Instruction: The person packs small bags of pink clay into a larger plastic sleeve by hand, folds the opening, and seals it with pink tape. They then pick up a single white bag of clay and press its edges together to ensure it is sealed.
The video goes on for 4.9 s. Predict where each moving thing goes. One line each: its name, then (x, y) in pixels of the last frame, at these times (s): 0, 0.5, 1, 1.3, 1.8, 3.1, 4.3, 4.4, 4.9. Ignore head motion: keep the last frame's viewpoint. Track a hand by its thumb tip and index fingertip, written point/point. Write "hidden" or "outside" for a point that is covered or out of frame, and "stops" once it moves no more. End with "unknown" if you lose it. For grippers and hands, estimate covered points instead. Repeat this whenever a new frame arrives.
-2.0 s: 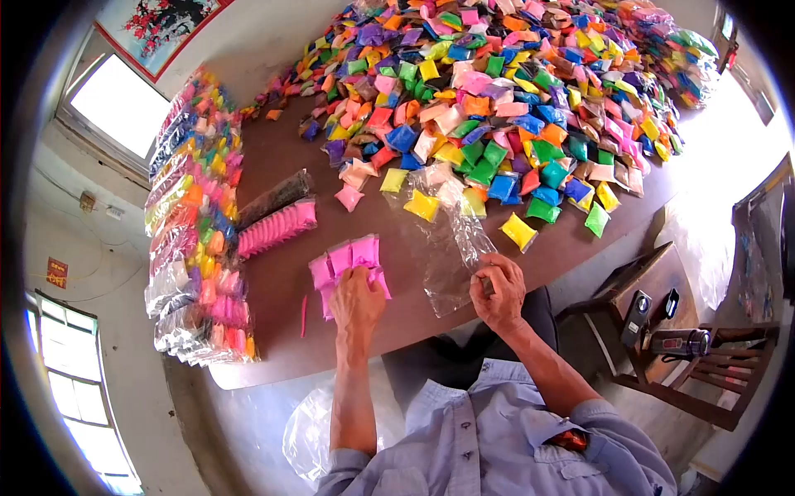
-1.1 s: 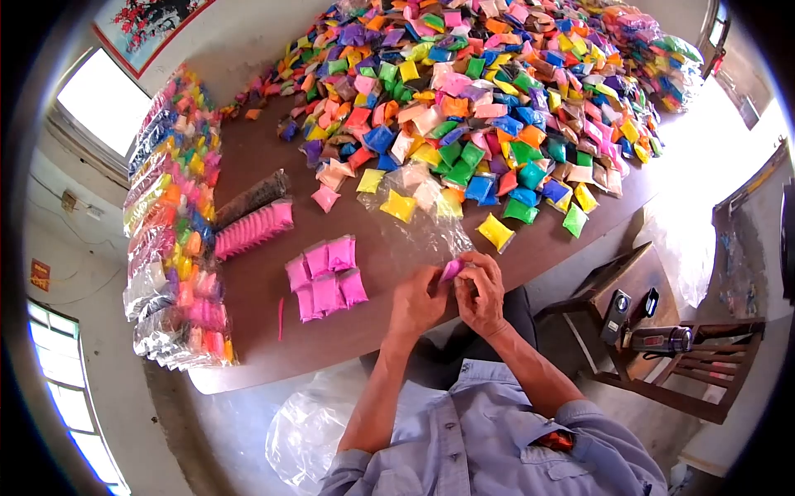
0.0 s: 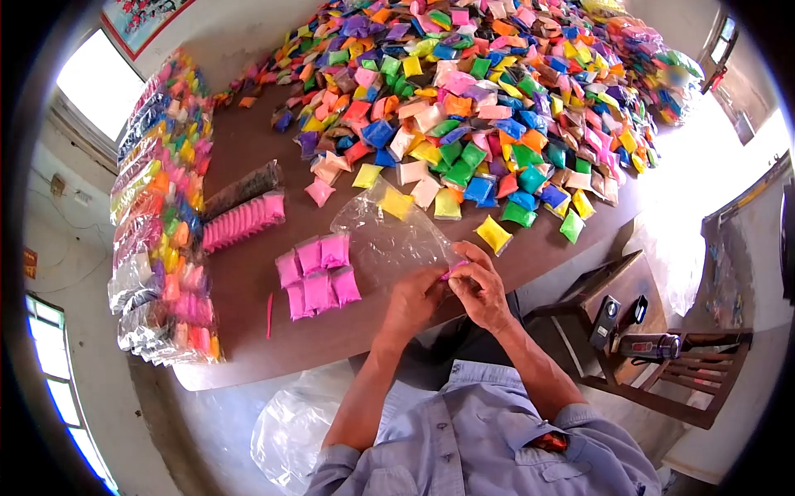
clear plastic sleeve: (397, 236) (412, 239) (412, 242) (409, 245) (411, 249) (414, 237) (417, 255) (417, 254) (415, 233)
small pink clay bag: (455, 269) (458, 280) (458, 286) (453, 288) (454, 288) (456, 293) (452, 293) (454, 293) hidden
small pink clay bag: (345, 285) (345, 285) (345, 285) (345, 285) (351, 286) (453, 276) (451, 279) (452, 279) hidden
small pink clay bag: (319, 291) (319, 291) (319, 291) (319, 291) (319, 291) (319, 291) (328, 289) (330, 289) (425, 263)
left hand: (443, 283)/(448, 266) (442, 289)/(454, 278) (444, 296)/(451, 282) (410, 296)/(410, 284) (355, 293)/(353, 271) (440, 281)/(446, 266) (327, 291)/(317, 278) (331, 293)/(319, 277) (427, 266)/(417, 259)
right hand: (452, 282)/(454, 278) (467, 273)/(464, 266) (467, 269)/(463, 262) (466, 267)/(463, 260) (467, 269)/(465, 262) (464, 268)/(464, 261) (463, 271)/(463, 265) stops

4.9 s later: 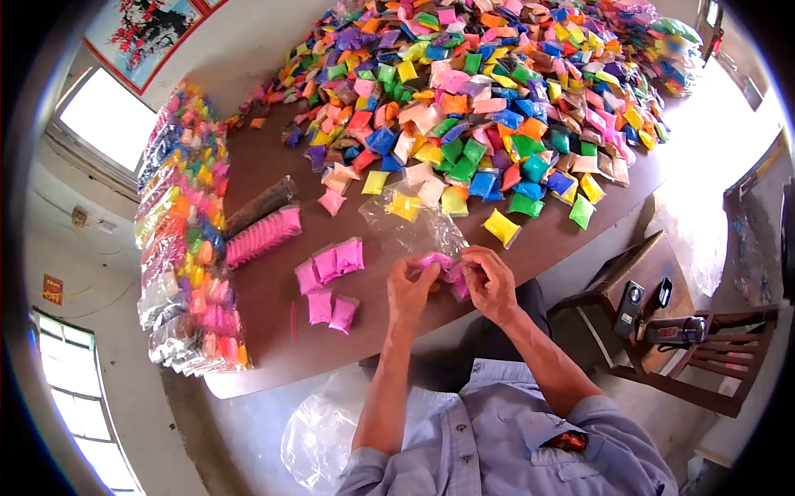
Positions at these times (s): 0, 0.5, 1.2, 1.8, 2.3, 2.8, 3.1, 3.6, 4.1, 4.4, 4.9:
clear plastic sleeve: (420, 233) (416, 235) (414, 240) (407, 247) (407, 264) (412, 257) (413, 244) (411, 245) (412, 245) (412, 259) (414, 254)
small pink clay bag: (434, 262) (449, 261) (454, 269) (452, 274) (448, 277) (448, 277) hidden hidden hidden hidden hidden
small pink clay bag: (343, 314) (343, 314) (343, 314) (343, 314) (348, 309) (399, 290) (435, 269) (452, 263) stops
small pink clay bag: (319, 306) (319, 306) (319, 306) (319, 306) (319, 306) (319, 306) (319, 306) (319, 306) (319, 306) (322, 306) (358, 295)
left hand: (435, 264)/(426, 258) (441, 269)/(439, 256) (439, 283)/(449, 268) (440, 290)/(444, 274) (355, 318)/(344, 306) (381, 291)/(380, 269) (417, 278)/(417, 263) (438, 273)/(438, 262) (440, 276)/(436, 265) (328, 297)/(319, 295) (356, 304)/(346, 294)

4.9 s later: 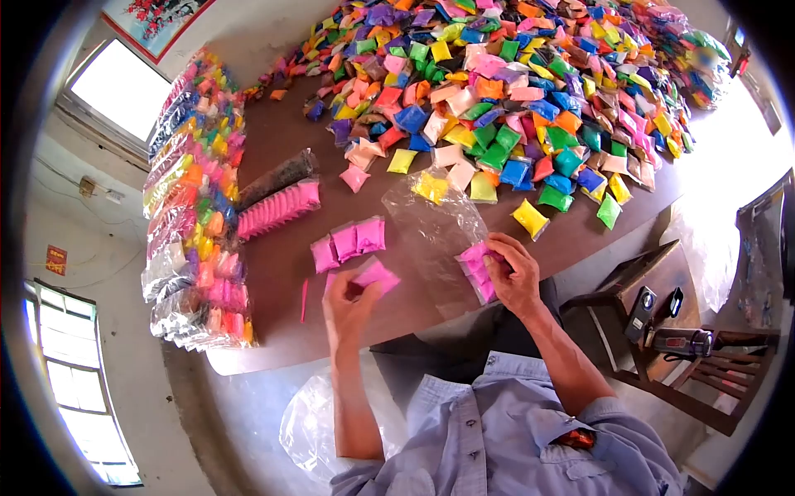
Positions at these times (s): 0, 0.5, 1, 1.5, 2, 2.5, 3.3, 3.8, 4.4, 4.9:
clear plastic sleeve: (441, 238) (443, 229) (434, 238) (436, 240) (432, 252) stops
small pink clay bag: (376, 277) (465, 244) (464, 256) (468, 254) (465, 257) hidden hidden hidden hidden hidden
small pink clay bag: hidden (336, 287) (336, 287) (336, 287) (342, 285) (370, 290) (450, 242) (460, 239) (460, 240) (460, 247)
left hand: (376, 287)/(366, 275) (457, 251)/(453, 239) (448, 271)/(451, 256) (448, 263)/(455, 249) (351, 285)/(343, 276) (368, 301)/(359, 285) (443, 252)/(435, 240) (445, 254)/(446, 241) (439, 256)/(445, 237) (372, 239)/(363, 232)
right hand: (490, 260)/(489, 244) (490, 259)/(491, 235) (482, 275)/(481, 244) stops

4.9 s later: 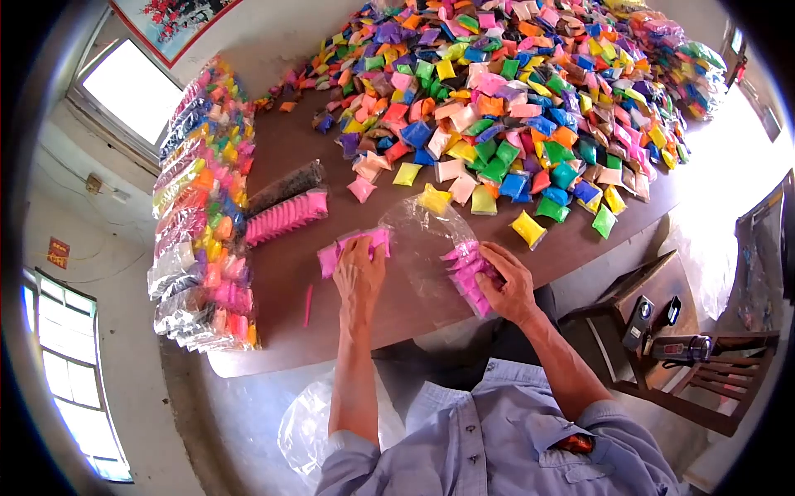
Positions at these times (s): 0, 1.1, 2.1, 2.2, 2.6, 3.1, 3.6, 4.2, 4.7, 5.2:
clear plastic sleeve: (439, 257) (438, 253) (448, 257) (447, 258) (455, 260) (450, 267) (451, 261) (452, 263) (457, 265) (462, 264)
small pink clay bag: (378, 242) (420, 254) (463, 239) (462, 244) (469, 249) (466, 250) hidden hidden hidden hidden
small pink clay bag: hidden (378, 241) (378, 241) (378, 241) (378, 241) (378, 235) (395, 278) (419, 256) (454, 240) (465, 235)
left hand: (378, 246)/(369, 239) (427, 259)/(416, 248) (450, 248)/(455, 233) (447, 255)/(453, 240) (449, 261)/(461, 243) (389, 245)/(387, 234) (399, 282)/(390, 263) (400, 260)/(397, 259) (441, 248)/(441, 235) (445, 246)/(453, 232)
right hand: (481, 278)/(482, 249) (481, 272)/(477, 242) (477, 265)/(475, 235) (477, 268)/(474, 240) (479, 275)/(477, 242) (479, 274)/(479, 242) (479, 274)/(478, 245) (480, 274)/(478, 244) (479, 273)/(483, 234) (477, 274)/(483, 229)

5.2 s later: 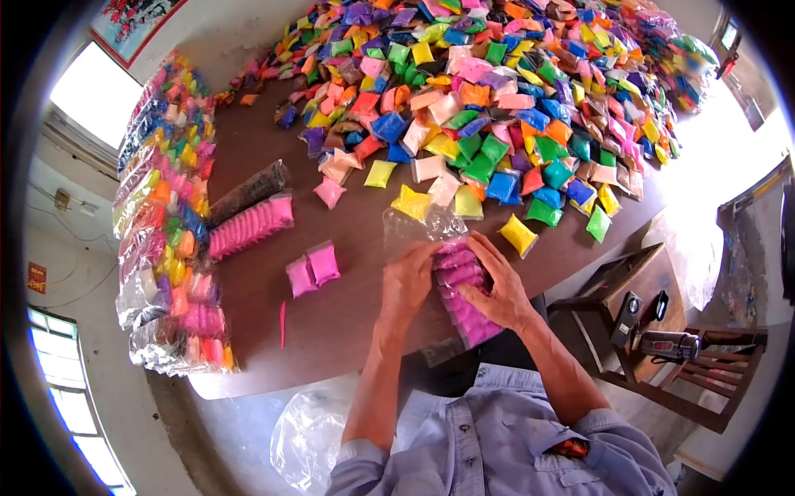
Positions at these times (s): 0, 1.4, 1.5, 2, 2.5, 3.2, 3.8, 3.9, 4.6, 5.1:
small pink clay bag: (323, 263) (326, 259) (328, 261) (424, 251) (446, 246) (453, 237) (448, 243) hidden hidden hidden
small pink clay bag: hidden hidden hidden (326, 265) (326, 265) (326, 265) (327, 263) (325, 263) (360, 289) (431, 236)
left hand: (428, 258)/(436, 243) (323, 262)/(318, 241) (324, 265)/(321, 244) (407, 253)/(403, 248) (427, 254)/(428, 246) (432, 249)/(440, 233) (329, 264)/(325, 255) (330, 273)/(327, 267) (358, 289)/(350, 272) (421, 246)/(411, 234)

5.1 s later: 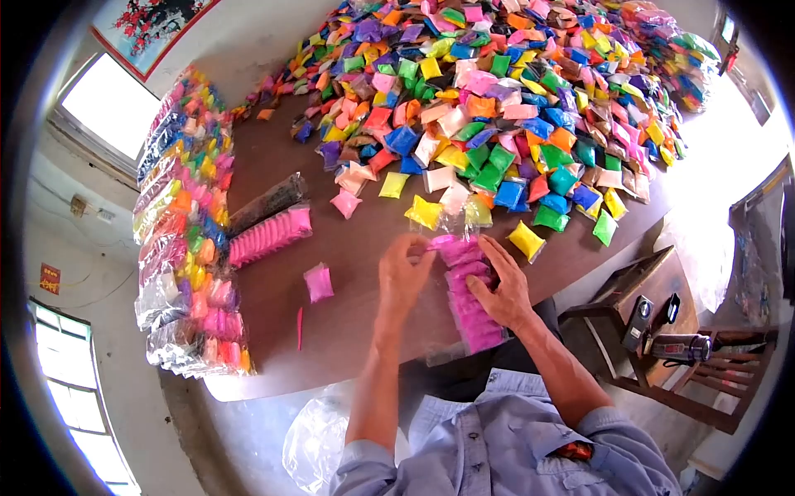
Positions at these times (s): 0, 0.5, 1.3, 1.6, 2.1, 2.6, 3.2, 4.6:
clear plastic sleeve: (457, 290) (458, 286) (461, 279) (458, 277) (461, 280) (456, 287) (460, 285) (436, 286)
small pink clay bag: (442, 243) (430, 246) (452, 236) (462, 232) (463, 232) (465, 234) hidden hidden
small pink clay bag: (318, 283) (318, 283) (318, 283) (318, 283) (318, 283) (319, 283) (433, 234) (422, 237)
left hand: (432, 252)/(423, 241) (421, 257)/(418, 244) (434, 251)/(442, 235) (442, 243)/(446, 228) (445, 244)/(448, 225) (314, 281)/(302, 269) (423, 244)/(415, 237) (407, 251)/(411, 240)
right hand: (472, 281)/(481, 240) (477, 260)/(485, 231) (480, 258)/(483, 228) (477, 255)/(482, 221) (475, 252)/(478, 222) (476, 252)/(480, 223) (476, 254)/(480, 223) (435, 260)/(432, 227)

